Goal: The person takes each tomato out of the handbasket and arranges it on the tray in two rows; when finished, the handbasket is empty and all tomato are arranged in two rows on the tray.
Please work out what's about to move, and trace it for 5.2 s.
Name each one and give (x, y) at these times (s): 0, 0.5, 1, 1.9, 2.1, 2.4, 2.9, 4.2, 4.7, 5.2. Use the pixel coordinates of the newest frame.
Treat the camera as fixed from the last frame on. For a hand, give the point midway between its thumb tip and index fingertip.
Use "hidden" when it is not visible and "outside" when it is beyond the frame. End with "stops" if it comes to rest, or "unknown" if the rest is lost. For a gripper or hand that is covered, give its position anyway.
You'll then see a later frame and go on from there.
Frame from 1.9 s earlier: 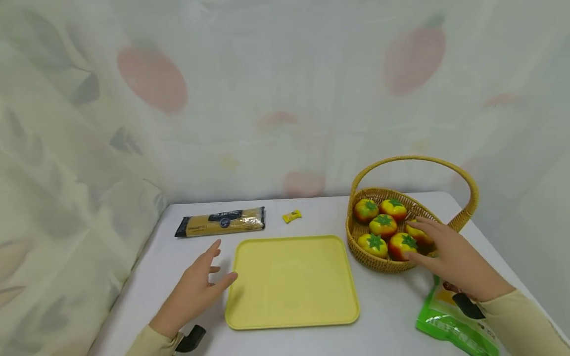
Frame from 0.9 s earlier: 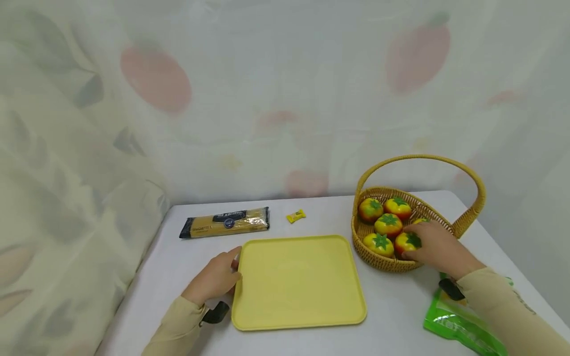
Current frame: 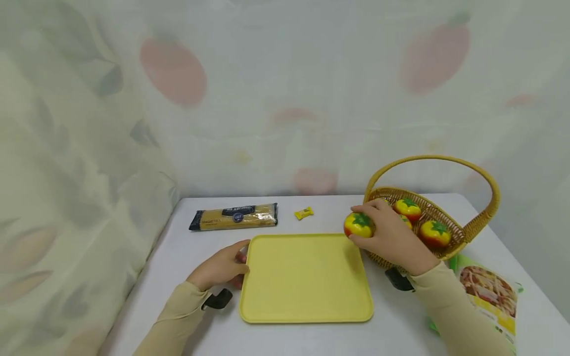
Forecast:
yellow-red tomato: (359, 225) (303, 241) (278, 250) stops
yellow-red tomato: (435, 234) (435, 234) (435, 234) (435, 234) (435, 234) (435, 234) (435, 234) (430, 233) (431, 231) (419, 227)
right hand: (346, 226) (288, 242) (263, 249) (258, 251) (258, 251) (260, 249) (307, 238) (424, 232) (420, 230) (404, 224)

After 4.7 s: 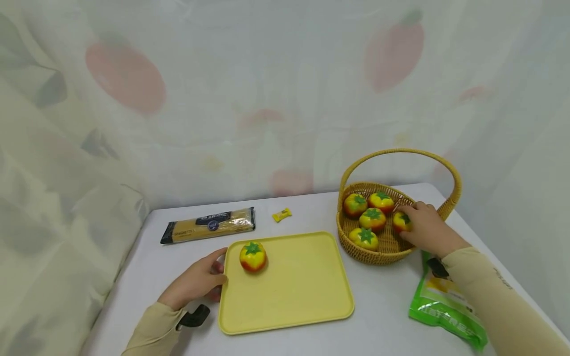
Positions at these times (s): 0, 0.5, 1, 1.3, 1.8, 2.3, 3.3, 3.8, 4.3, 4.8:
yellow-red tomato: (403, 222) (392, 220) (349, 226) (318, 232) (295, 246) (291, 252) stops
right hand: (394, 222) (378, 218) (335, 225) (305, 233) (281, 246) (277, 253) (275, 253) (283, 246) (340, 231) (355, 233)

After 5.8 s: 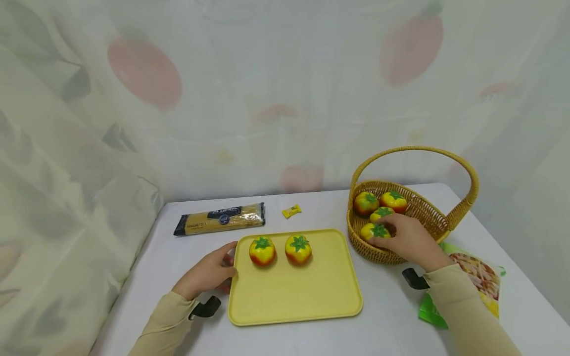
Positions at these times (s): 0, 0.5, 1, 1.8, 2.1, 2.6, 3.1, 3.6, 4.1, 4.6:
yellow-red tomato: (375, 234) (373, 227) (353, 228) (331, 244) stops
right hand: (366, 232) (366, 224) (345, 226) (323, 243) (321, 245) (319, 245) (319, 242) (343, 220) (372, 214) (377, 214)

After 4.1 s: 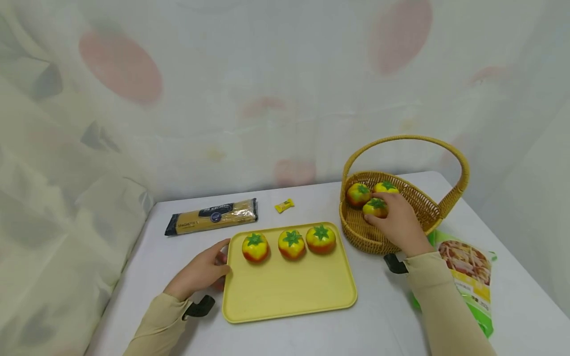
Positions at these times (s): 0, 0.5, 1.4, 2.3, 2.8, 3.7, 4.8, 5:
yellow-red tomato: (375, 210) (376, 209) (376, 212) (308, 239) (261, 271) (255, 286) stops
right hand: (364, 206) (370, 206) (368, 209) (300, 239) (249, 273) (242, 287) (273, 264) (316, 234)

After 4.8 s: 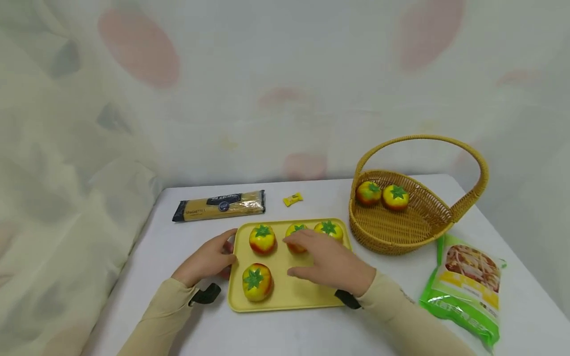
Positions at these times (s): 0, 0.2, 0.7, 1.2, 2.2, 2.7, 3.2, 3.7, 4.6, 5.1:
yellow-red tomato: (395, 198) (395, 198) (395, 198) (394, 197) (398, 195) (373, 211) (326, 245) (306, 266) (301, 276) (300, 276)
right hand: (280, 257) (326, 231) (390, 188) (387, 191) (386, 194) (359, 212) (312, 246) (292, 268) (288, 278) (287, 279)

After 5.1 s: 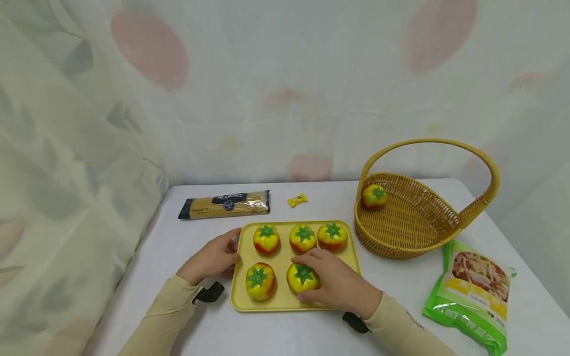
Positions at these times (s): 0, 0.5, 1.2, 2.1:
right hand: (289, 280) (291, 278) (308, 256) (370, 191)

